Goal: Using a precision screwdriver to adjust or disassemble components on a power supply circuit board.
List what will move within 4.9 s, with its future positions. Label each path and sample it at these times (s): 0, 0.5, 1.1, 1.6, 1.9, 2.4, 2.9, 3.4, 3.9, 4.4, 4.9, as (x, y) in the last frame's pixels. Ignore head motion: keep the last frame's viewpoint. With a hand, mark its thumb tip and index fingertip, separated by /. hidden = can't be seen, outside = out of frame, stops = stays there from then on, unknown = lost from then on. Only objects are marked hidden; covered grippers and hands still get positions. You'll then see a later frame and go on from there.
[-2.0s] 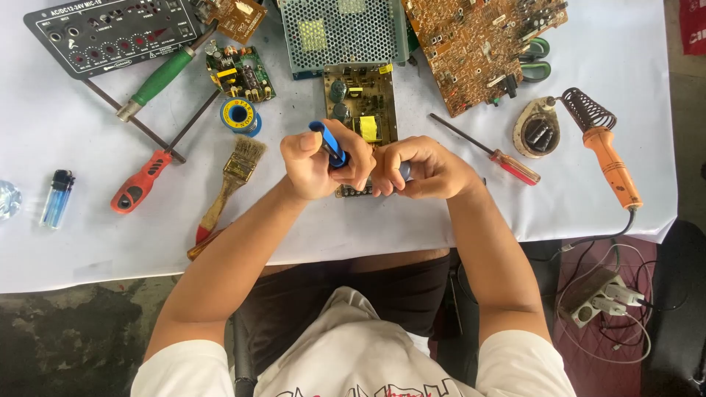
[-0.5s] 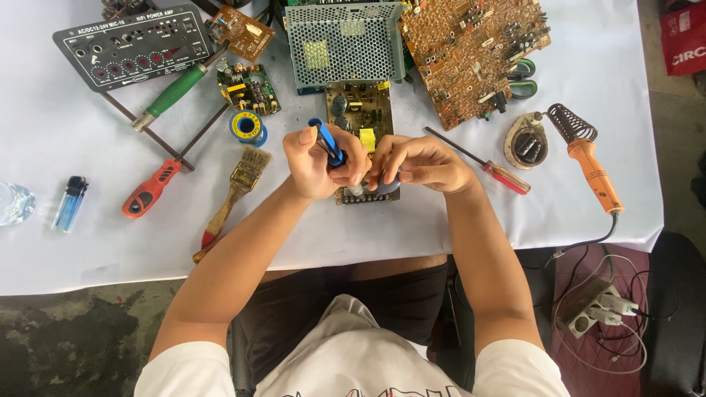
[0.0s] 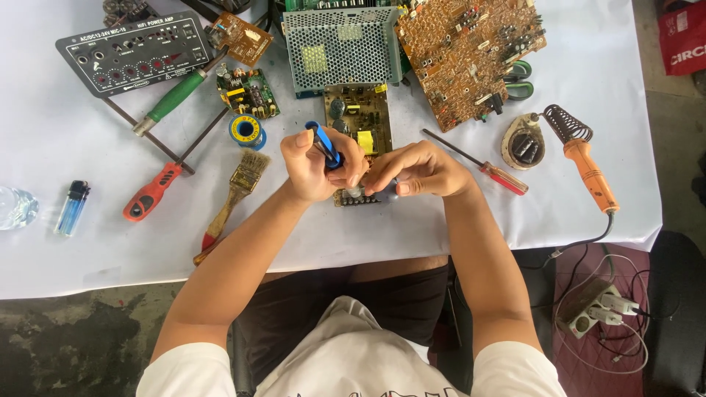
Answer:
gray-handled precision screwdriver: (386, 190) (382, 186) (385, 184) (383, 181) (377, 181) (395, 165) (378, 177) (376, 179) (382, 188) stops
left hand: (305, 134)/(354, 183) (305, 135)/(354, 184) (306, 140)/(353, 187) (307, 140)/(354, 187) (305, 139)/(355, 187) (318, 159)/(363, 198) (289, 128)/(347, 177) (299, 136)/(357, 182) (297, 133)/(355, 180) (299, 132)/(358, 182) (302, 128)/(355, 180)
right hand: (394, 194)/(373, 191) (386, 198)/(366, 181) (394, 193)/(378, 187) (388, 191)/(370, 181) (376, 200)/(364, 178) (398, 176)/(388, 148) (378, 191)/(369, 168) (375, 194)/(367, 172) (382, 208)/(373, 191) (382, 209)/(369, 185) (386, 205)/(367, 189)

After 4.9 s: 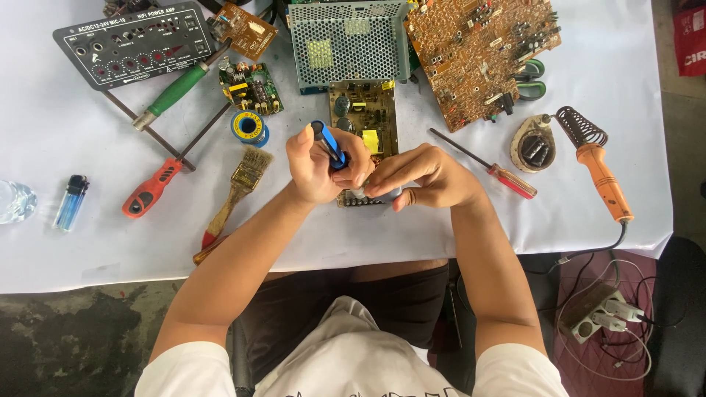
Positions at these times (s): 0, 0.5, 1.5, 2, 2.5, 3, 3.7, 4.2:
blue and black desoldering pump: (338, 159) (331, 154) (329, 153) (330, 153) (332, 156) (332, 158) (342, 171) (348, 177)
gray-handled precision screwdriver: (387, 193) (388, 191) (383, 194) (386, 195) (386, 190) (385, 183) (404, 152) (396, 161)
left hand: (305, 128)/(360, 183) (294, 121)/(351, 177) (292, 121)/(352, 177) (293, 122)/(354, 177) (298, 122)/(352, 182) (295, 124)/(354, 183) (305, 150)/(359, 201) (327, 168)/(370, 203)
right hand: (391, 210)/(372, 193) (386, 216)/(373, 194) (390, 208)/(374, 192) (383, 220)/(380, 196) (386, 198)/(371, 188) (384, 205)/(374, 181) (410, 147)/(406, 129) (400, 154)/(396, 135)

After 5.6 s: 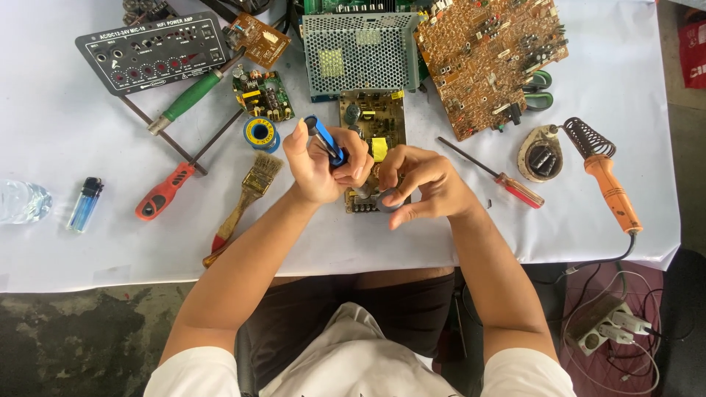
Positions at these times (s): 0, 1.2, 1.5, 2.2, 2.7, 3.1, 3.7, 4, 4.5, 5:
blue and black desoldering pump: (335, 156) (333, 156) (333, 156) (336, 160) (349, 175) (341, 168) stops
gray-handled precision screwdriver: (388, 201) (386, 196) (386, 197) (391, 189) (401, 181) (392, 186) (384, 190) (383, 190) (383, 192) (383, 197)
left hand: (295, 123)/(356, 175) (290, 122)/(353, 176) (289, 122)/(353, 176) (294, 126)/(355, 183) (332, 169)/(369, 205) (311, 142)/(361, 195) (303, 132)/(359, 188) stops
right hand: (389, 227)/(389, 206) (393, 201)/(382, 193) (387, 215)/(384, 198) (396, 196)/(388, 182) (409, 184)/(403, 169) (398, 190)/(392, 174) (388, 197)/(382, 184) (386, 199)/(382, 186) (387, 199)/(381, 187) (387, 215)/(380, 201)

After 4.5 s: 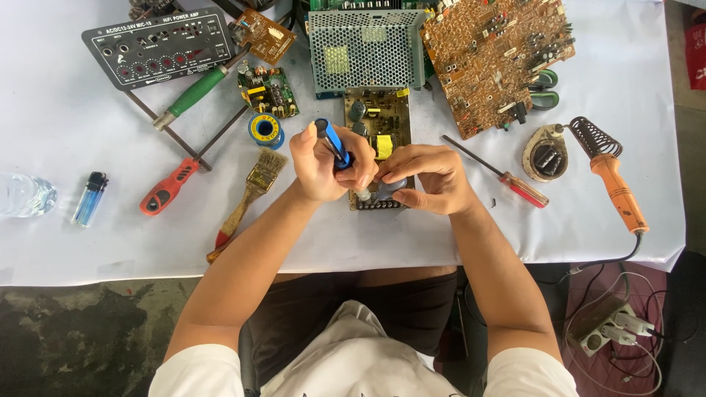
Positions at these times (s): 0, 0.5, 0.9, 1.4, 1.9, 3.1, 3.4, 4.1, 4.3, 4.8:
gray-handled precision screwdriver: (388, 189) (388, 194) (387, 196) (384, 196) (384, 198) (385, 195) (380, 195) (401, 175) (397, 178) (389, 185)
left hand: (306, 125)/(364, 183) (308, 127)/(365, 184) (311, 124)/(366, 181) (309, 122)/(365, 179) (308, 120)/(362, 176) (296, 115)/(357, 174) (296, 115)/(357, 173) (313, 126)/(366, 189) (323, 138)/(367, 197) (320, 140)/(366, 190)
right hand: (392, 196)/(386, 184) (391, 212)/(385, 198) (387, 222)/(384, 204) (386, 214)/(378, 188) (387, 211)/(370, 201) (378, 218)/(379, 200) (381, 216)/(375, 203) (409, 189)/(419, 179) (405, 190)/(413, 181) (398, 195)/(404, 187)

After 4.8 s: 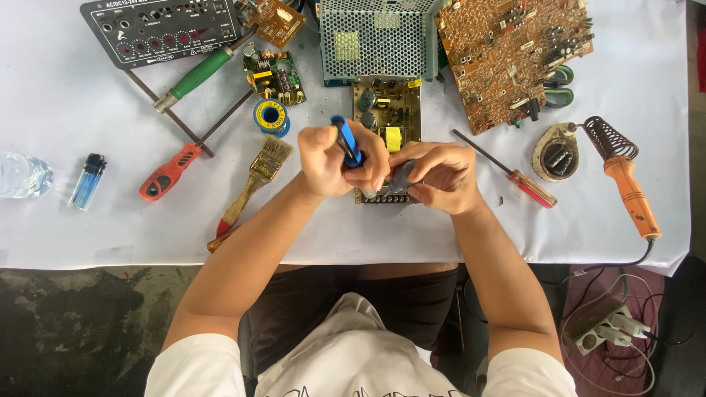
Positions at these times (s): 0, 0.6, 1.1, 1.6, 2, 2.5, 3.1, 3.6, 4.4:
blue and black desoldering pump: (353, 158) (339, 143) (339, 144) (341, 146) (339, 145) (349, 153) (351, 161) (352, 155) (351, 154)
gray-handled precision screwdriver: (398, 180) (386, 183) (387, 182) (387, 183) (386, 181) (393, 187) (393, 188) (389, 193) (385, 193)
left hand: (331, 131)/(376, 185) (299, 107)/(364, 171) (303, 113)/(364, 172) (311, 116)/(366, 172) (310, 116)/(366, 174) (316, 108)/(373, 183) (333, 145)/(371, 192) (323, 121)/(376, 187) (320, 116)/(373, 184)
right hand: (407, 191)/(414, 184) (392, 198)/(394, 194) (391, 198)/(394, 194) (392, 196)/(394, 192) (390, 195)/(393, 191) (382, 205)/(395, 179) (385, 206)/(397, 186) (388, 215)/(389, 188) (373, 219)/(382, 189)

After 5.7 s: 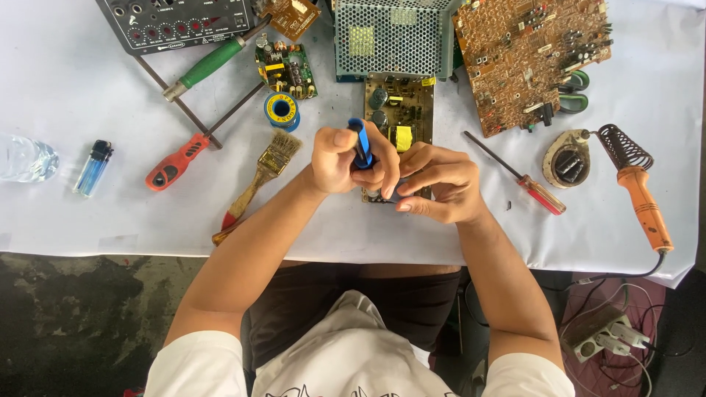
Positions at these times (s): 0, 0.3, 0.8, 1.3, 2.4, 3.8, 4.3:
blue and black desoldering pump: (364, 159) (363, 153) (363, 153) (363, 152) (359, 150) (357, 150) (350, 141)
gray-handled precision screwdriver: (398, 192) (395, 194) (398, 189) (400, 186) (401, 174) (388, 185) (386, 189)
left hand: (342, 137)/(383, 193) (338, 117)/(387, 187) (336, 114)/(386, 184) (334, 114)/(384, 185) (323, 104)/(381, 183) (317, 101)/(383, 181) (303, 95)/(375, 172)
right hand: (396, 208)/(404, 193) (405, 201)/(403, 193) (395, 202)/(403, 186) (394, 199)/(404, 185) (410, 180)/(419, 171) (392, 198)/(400, 191) (383, 202)/(380, 186)

